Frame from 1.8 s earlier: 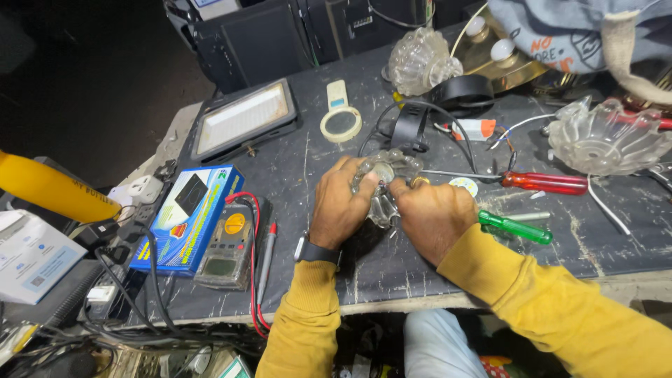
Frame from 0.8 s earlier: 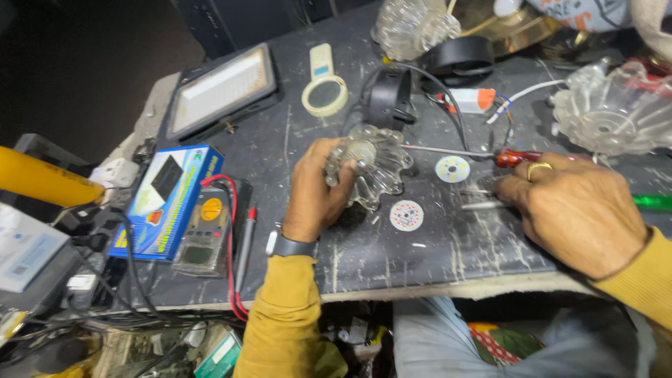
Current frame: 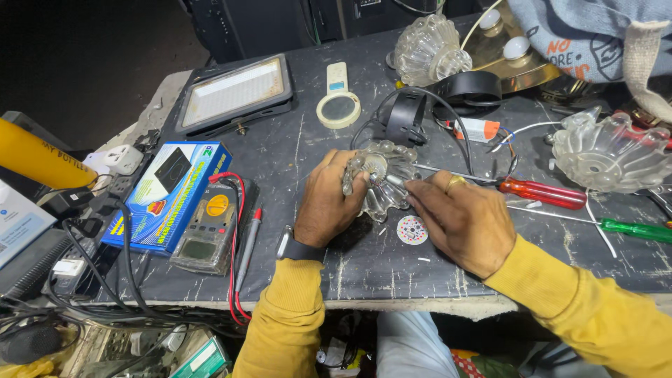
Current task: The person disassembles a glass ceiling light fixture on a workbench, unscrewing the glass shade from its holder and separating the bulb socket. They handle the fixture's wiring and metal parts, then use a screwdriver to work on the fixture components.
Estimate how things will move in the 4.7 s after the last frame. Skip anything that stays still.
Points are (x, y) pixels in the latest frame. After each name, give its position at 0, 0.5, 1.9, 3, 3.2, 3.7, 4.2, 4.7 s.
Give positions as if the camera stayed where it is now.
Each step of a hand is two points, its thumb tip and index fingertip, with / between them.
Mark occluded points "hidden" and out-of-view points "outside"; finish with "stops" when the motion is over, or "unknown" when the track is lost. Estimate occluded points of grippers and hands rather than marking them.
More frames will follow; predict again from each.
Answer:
silver metal tube: (397, 182) (359, 183) (366, 190) (371, 180) hidden hidden hidden (360, 180)
left hand: (364, 174)/(361, 154) (359, 175)/(354, 154) (362, 183)/(355, 159) (387, 231)/(362, 153) (372, 242)/(362, 162) (374, 187)/(371, 163) (376, 190)/(368, 171) (374, 194)/(366, 171)
right hand: (415, 208)/(412, 186) (396, 212)/(382, 189) (401, 207)/(403, 203) (384, 185)/(402, 196) (406, 200)/(412, 188) (394, 186)/(398, 173) (393, 190)/(399, 177) (388, 189)/(402, 185)

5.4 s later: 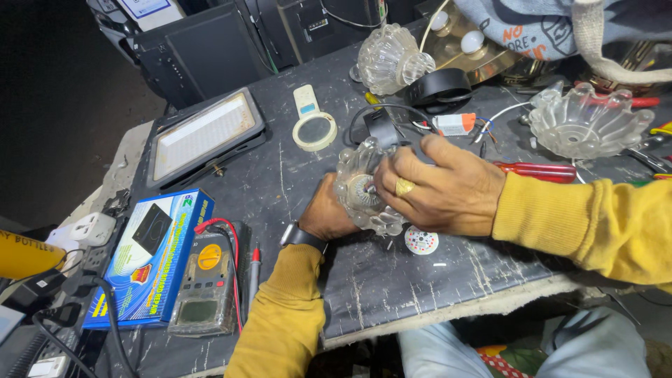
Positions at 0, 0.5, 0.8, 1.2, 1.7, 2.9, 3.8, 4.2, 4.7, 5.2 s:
small fluted glass shade with holder: (370, 187) (377, 183) (386, 189) (386, 191) (389, 193) (390, 194) (379, 190) (387, 193) (375, 195) (375, 196)
silver metal tube: hidden hidden hidden hidden hidden hidden (399, 193) (409, 199) (397, 206) (398, 202)
left hand: (385, 212)/(381, 186) (388, 202)/(376, 185) (389, 207)/(376, 182) (389, 211)/(374, 187) (391, 210)/(376, 183) (387, 210)/(379, 184) (381, 199)/(371, 171) (389, 198)/(376, 164) (378, 188)/(373, 153) (378, 192)/(371, 161)
right hand: (405, 192)/(394, 173) (405, 187)/(406, 169) (400, 191)/(411, 190) (416, 204)/(398, 181) (397, 193)/(409, 190) (418, 206)/(410, 180) (429, 218)/(426, 161) (439, 223)/(426, 181) (419, 224)/(409, 184) (409, 229)/(408, 185)

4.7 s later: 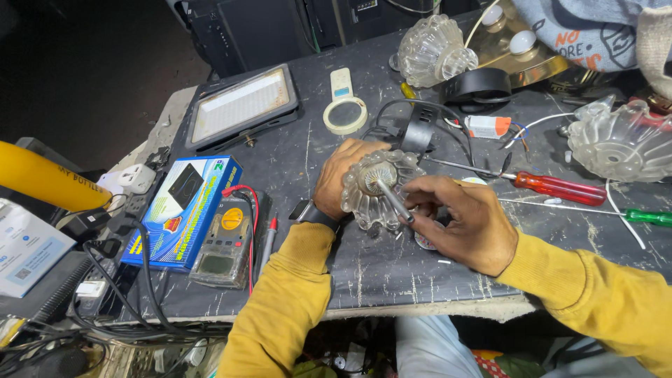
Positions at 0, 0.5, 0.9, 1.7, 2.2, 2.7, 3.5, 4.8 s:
small fluted glass shade with holder: (381, 188) (381, 188) (408, 191) (394, 188) (396, 189) (393, 186) (396, 186) (398, 189)
silver metal tube: (395, 202) (396, 198) (414, 189) (400, 184) stops
left hand: (385, 181)/(385, 148) (385, 185)/(383, 155) (399, 197)/(395, 161) (394, 201)/(388, 171) (393, 197)/(384, 176) (396, 192)/(387, 171) (396, 195)/(385, 170) (396, 201)/(389, 174)
right hand: (414, 221)/(409, 183) (403, 224)/(407, 184) (421, 200)/(420, 201) (402, 194)/(407, 203) (404, 197)/(414, 205) (413, 201)/(418, 190) (412, 204)/(424, 192) (409, 188)/(425, 196)

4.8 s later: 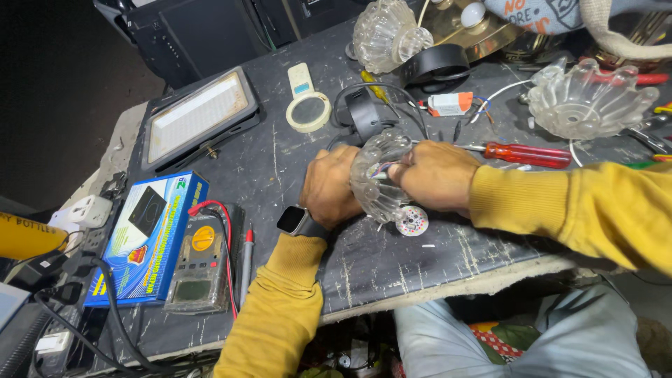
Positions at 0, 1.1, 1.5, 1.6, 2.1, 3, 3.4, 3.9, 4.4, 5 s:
small fluted glass shade with holder: (380, 176) (379, 176) (367, 169) (366, 168) (365, 166) (367, 164) (375, 162) (379, 159) (389, 140) (383, 146)
silver metal tube: (384, 174) (383, 176) (371, 163) (370, 162) (392, 161) (395, 155) (405, 154) (401, 163) (401, 147) (392, 155)
left hand: (380, 189)/(369, 162) (382, 188)/(367, 161) (377, 187)/(369, 155) (376, 187)/(368, 154) (375, 181)/(368, 150) (376, 182)/(366, 152) (378, 176)/(373, 149) (365, 153)/(355, 118) (359, 150)/(361, 114) (347, 144)/(335, 116)
right hand: (392, 173)/(408, 179) (402, 189)/(413, 176) (402, 177)/(403, 162) (401, 177)/(401, 159) (405, 185)/(404, 148) (420, 173)/(413, 133) (417, 169)/(422, 149) (414, 179)/(415, 160) (439, 174)/(428, 150) (466, 147)/(458, 131)

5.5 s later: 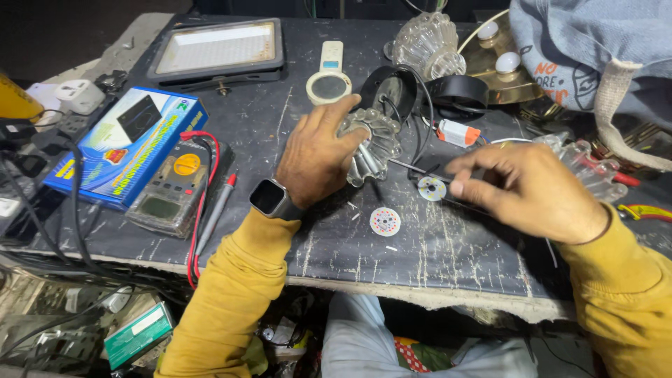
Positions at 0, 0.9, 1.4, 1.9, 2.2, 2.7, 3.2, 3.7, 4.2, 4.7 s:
small fluted glass shade with holder: (369, 145) (361, 144) (357, 146) stops
silver metal tube: (369, 159) (357, 157) (353, 160) (353, 161) (353, 160) (352, 158) (359, 160) stops
large fluted glass bowl shade: (583, 168) (583, 168) (579, 164) outside (600, 146) (579, 166) (518, 202) (447, 244) (459, 240) (452, 251)
light blue printed cloth bag: (598, 55) (669, 46) (669, 75) stops
left hand: (346, 151)/(363, 132) (352, 144)/(356, 131) (345, 147)/(351, 134) (346, 147)/(350, 134) (346, 143)/(349, 134) (340, 150)/(352, 130) (434, 212)/(442, 137) (440, 241)/(456, 177) (429, 234)/(461, 177) (413, 217)/(456, 186)
right hand: (455, 188)/(452, 171) outside (571, 180)/(592, 153) outside outside/(647, 134) (589, 224)/(575, 196) (488, 254)/(502, 239) (441, 329)/(441, 247) (411, 355)/(427, 251) (413, 372)/(422, 262)

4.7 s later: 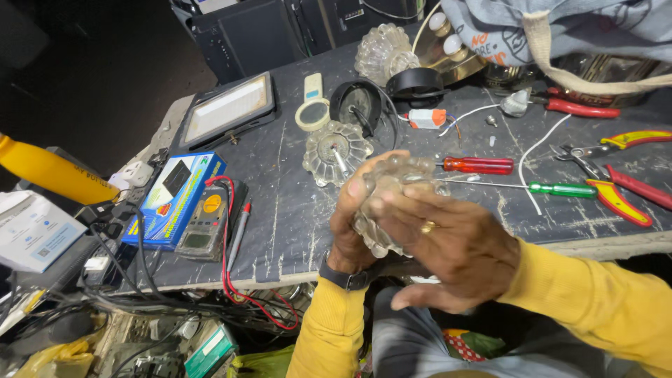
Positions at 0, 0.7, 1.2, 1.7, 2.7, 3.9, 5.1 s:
large fluted glass bowl shade: (399, 202) (401, 196) (446, 158) (551, 122) (526, 110) stops
white LED disc with red dots: (373, 206) (373, 206) (373, 206) (373, 206) (373, 206) (362, 128) (332, 135)
left hand: (354, 181)/(402, 153) (382, 189)/(403, 151) (401, 152)/(436, 131) (315, 155)/(319, 142) (282, 151)/(282, 140) (327, 148)/(329, 136) (325, 156)/(326, 141)
right hand: (390, 305)/(379, 216) (417, 256)/(412, 209) (470, 198)/(473, 170) (582, 150)/(575, 126) (367, 222)/(371, 186) (371, 133)/(371, 123) (346, 144)/(333, 128)

